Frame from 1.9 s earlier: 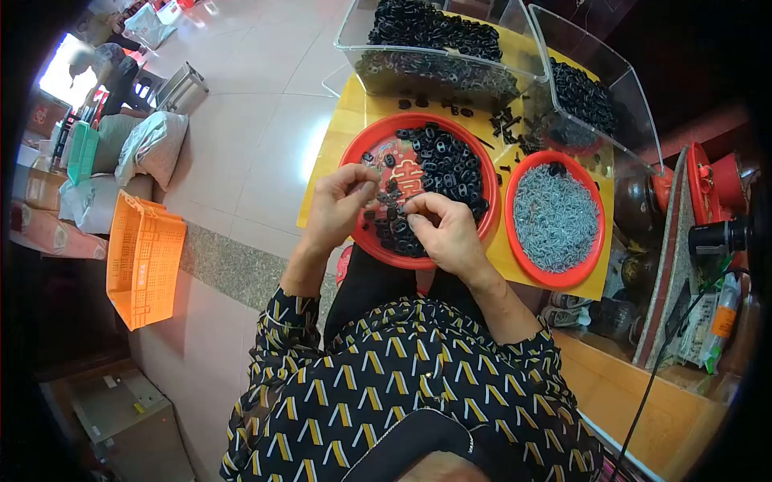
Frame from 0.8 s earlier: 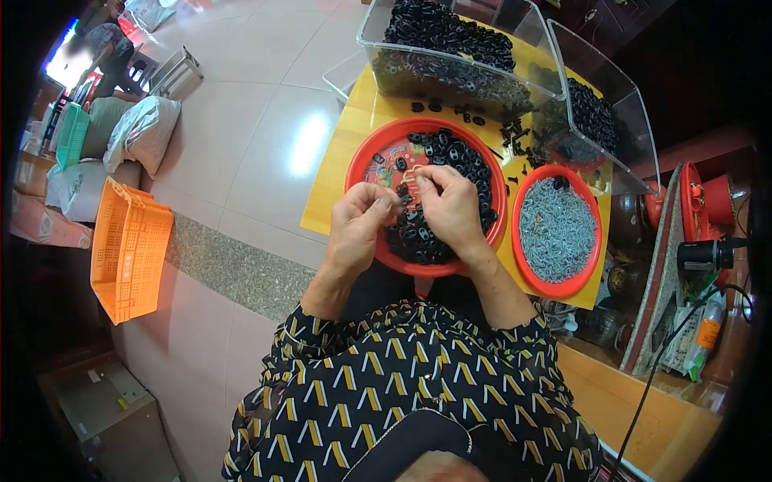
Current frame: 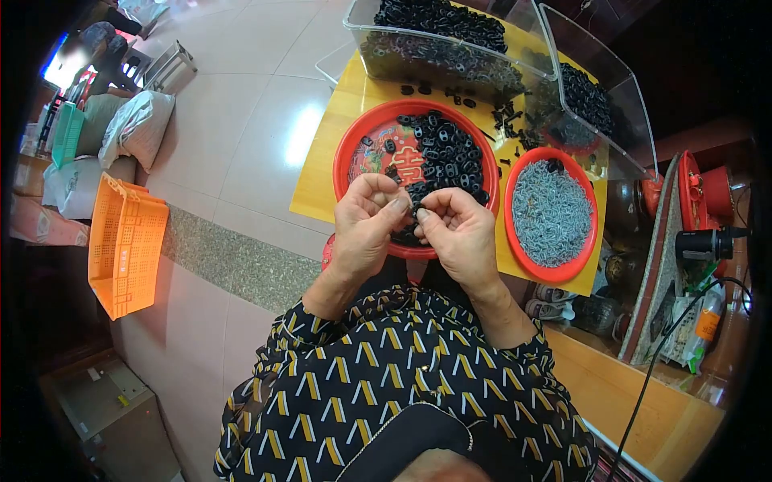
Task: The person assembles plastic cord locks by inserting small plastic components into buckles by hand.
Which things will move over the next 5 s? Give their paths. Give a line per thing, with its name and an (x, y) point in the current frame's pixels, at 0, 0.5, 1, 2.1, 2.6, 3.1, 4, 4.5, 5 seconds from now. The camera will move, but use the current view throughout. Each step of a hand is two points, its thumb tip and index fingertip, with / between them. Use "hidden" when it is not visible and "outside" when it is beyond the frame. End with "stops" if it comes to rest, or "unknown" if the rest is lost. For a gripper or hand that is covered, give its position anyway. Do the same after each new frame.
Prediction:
small black plastic insert: (417, 208) (418, 216) (434, 216) (455, 218) (460, 208) (440, 207) (445, 216) stops
left hand: (404, 198)/(393, 185) (408, 212)/(401, 203) (408, 205)/(407, 195) (432, 164)/(429, 157) (425, 196)/(427, 189) (421, 211)/(418, 202) (418, 221)/(424, 201) (418, 223)/(425, 202) (425, 229)/(430, 208)
right hand: (420, 211)/(421, 206) (419, 220)/(421, 216) (435, 218)/(436, 214) (457, 223)/(454, 213) (466, 206)/(460, 202) (446, 206)/(440, 204) (450, 216)/(448, 215) (443, 221)/(442, 221) (443, 223)/(444, 224)

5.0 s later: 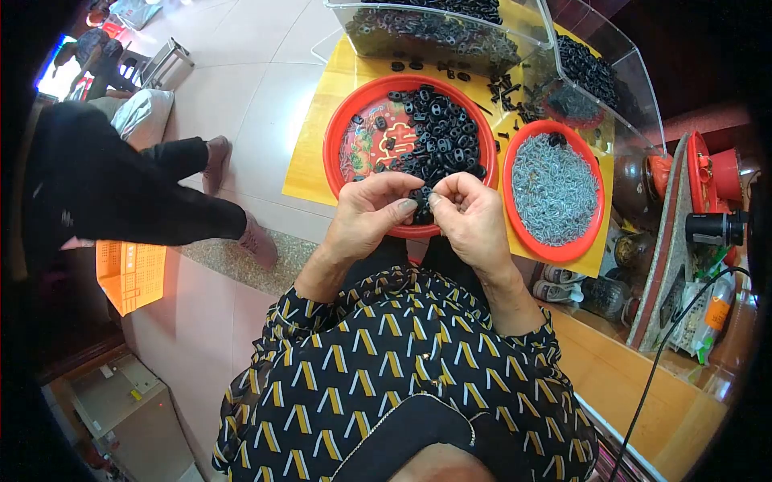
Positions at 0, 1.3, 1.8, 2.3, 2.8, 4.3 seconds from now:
left hand: (413, 204)/(419, 182) (418, 204)/(424, 182) (415, 207)/(422, 179) (347, 186)/(350, 173) (353, 161)/(356, 151) (389, 161)/(397, 160)
right hand: (433, 198)/(434, 199) (427, 196)/(428, 195) (426, 198)/(424, 197) (531, 131)/(523, 128) (398, 146)/(395, 142) (437, 256)/(440, 245)

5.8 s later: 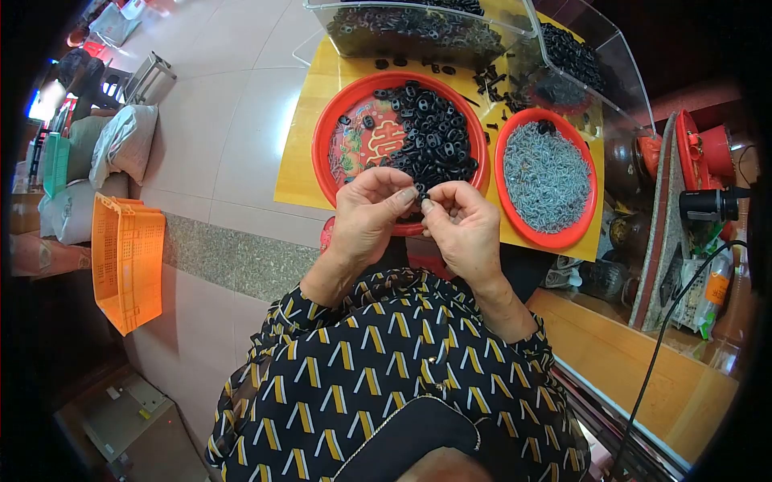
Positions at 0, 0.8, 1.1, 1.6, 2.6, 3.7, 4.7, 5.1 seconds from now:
small black plastic insert: (426, 199) (425, 200) (425, 200) (446, 191) (437, 186) (427, 200) (421, 201) (419, 206)
small metal spring: (417, 194) (419, 196) (420, 199) (439, 190) (429, 185) (420, 200) hidden hidden
black oval cord lock buckle: hidden hidden hidden hidden (412, 158) (406, 194) (411, 200) (410, 205)
left hand: (407, 192)/(405, 178) (409, 196)/(407, 181) (413, 200)/(409, 187) (406, 170)/(404, 164) (414, 171)/(416, 155) (398, 200)/(404, 180) (408, 212)/(413, 187) (405, 214)/(411, 189)

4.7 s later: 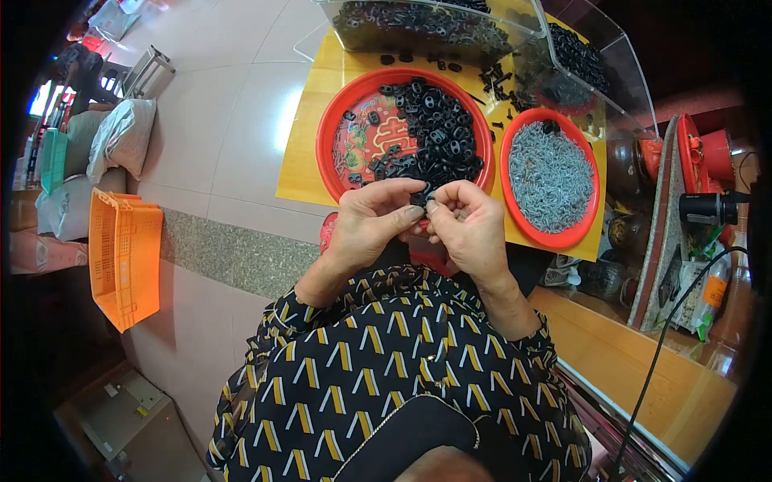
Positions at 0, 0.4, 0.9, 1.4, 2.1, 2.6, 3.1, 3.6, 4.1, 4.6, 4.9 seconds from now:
black oval cord lock buckle: (419, 199) (418, 204) (420, 204) (423, 208) (420, 198) (602, 52) hidden hidden hidden hidden hidden
left hand: (416, 211)/(421, 186) (413, 213)/(419, 188) (416, 214)/(422, 191) (419, 216)/(426, 195) (418, 206)/(426, 182) (427, 446)/(500, 424) outside (366, 219)/(366, 210) (351, 164)/(350, 161) (367, 159)/(368, 157) (363, 157)/(368, 154)
right hand: (430, 203)/(431, 204) (432, 203)/(428, 196) (435, 203)/(428, 201) (433, 207)/(431, 207) (431, 196)/(429, 197) (612, 66)/(595, 64) (439, 126)/(438, 122) (419, 137)/(419, 132) (434, 182)/(444, 181) (430, 217)/(431, 209) (431, 209)/(432, 205)

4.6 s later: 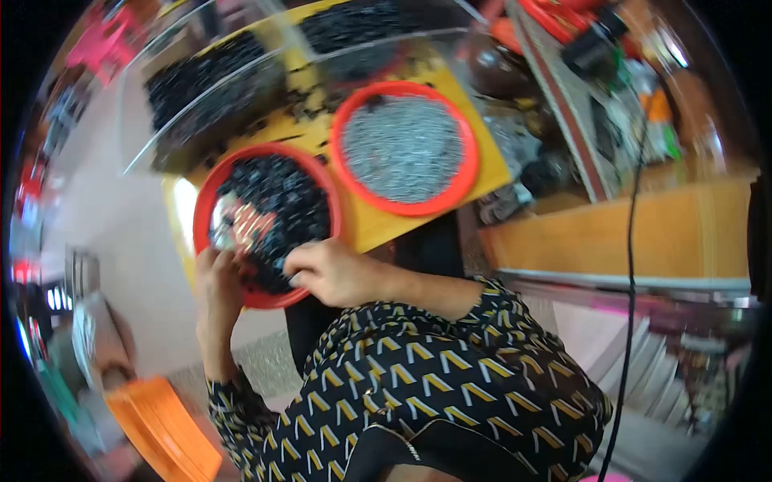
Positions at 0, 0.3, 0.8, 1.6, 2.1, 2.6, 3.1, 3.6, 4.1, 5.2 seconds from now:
small black plastic insert: hidden hidden hidden (279, 281) (277, 292) (277, 292) (279, 288) (298, 249) (294, 239) (242, 251)
small metal spring: hidden hidden hidden (272, 292) (272, 298) (273, 296) (276, 291) (294, 254) (290, 244) hidden
left hand: (235, 263)/(234, 261) (228, 266)/(228, 262) (239, 280)/(238, 281) (266, 300)/(265, 294) (261, 304)/(253, 292) (265, 302)/(257, 293) (272, 295)/(267, 286) (249, 234)/(246, 224) (263, 210)/(265, 203) (254, 269)/(239, 256)
right hand: (296, 279)/(295, 271) (291, 273)/(291, 269) (254, 268)/(249, 273) (284, 280)/(279, 277) (282, 295)/(276, 291) (281, 295)/(280, 294) (283, 290)/(280, 290) (302, 251)/(299, 248) (298, 240)/(294, 238) (244, 252)/(242, 248)

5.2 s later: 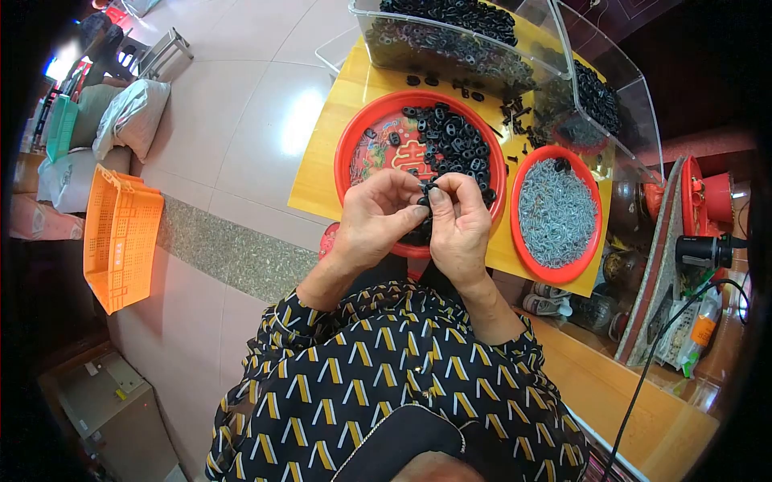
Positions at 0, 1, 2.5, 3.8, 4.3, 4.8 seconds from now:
small black plastic insert: (432, 187) (430, 185) (444, 184) (480, 198) (500, 192) (487, 193)
small metal spring: hidden hidden (438, 187) hidden (493, 187) (480, 191)
black oval cord lock buckle: (423, 199) (416, 199) (419, 197) (603, 78) hidden hidden
left hand: (425, 210)/(420, 187) (416, 216)/(410, 208) (402, 195)/(412, 199) (610, 97)/(594, 91) (411, 184)/(412, 177) (439, 188)/(434, 181)
right hand: (433, 190)/(434, 186) (435, 189)/(431, 189) (449, 185)/(445, 186) (482, 200)/(478, 199) (506, 192)/(502, 192) (489, 196)/(488, 194)

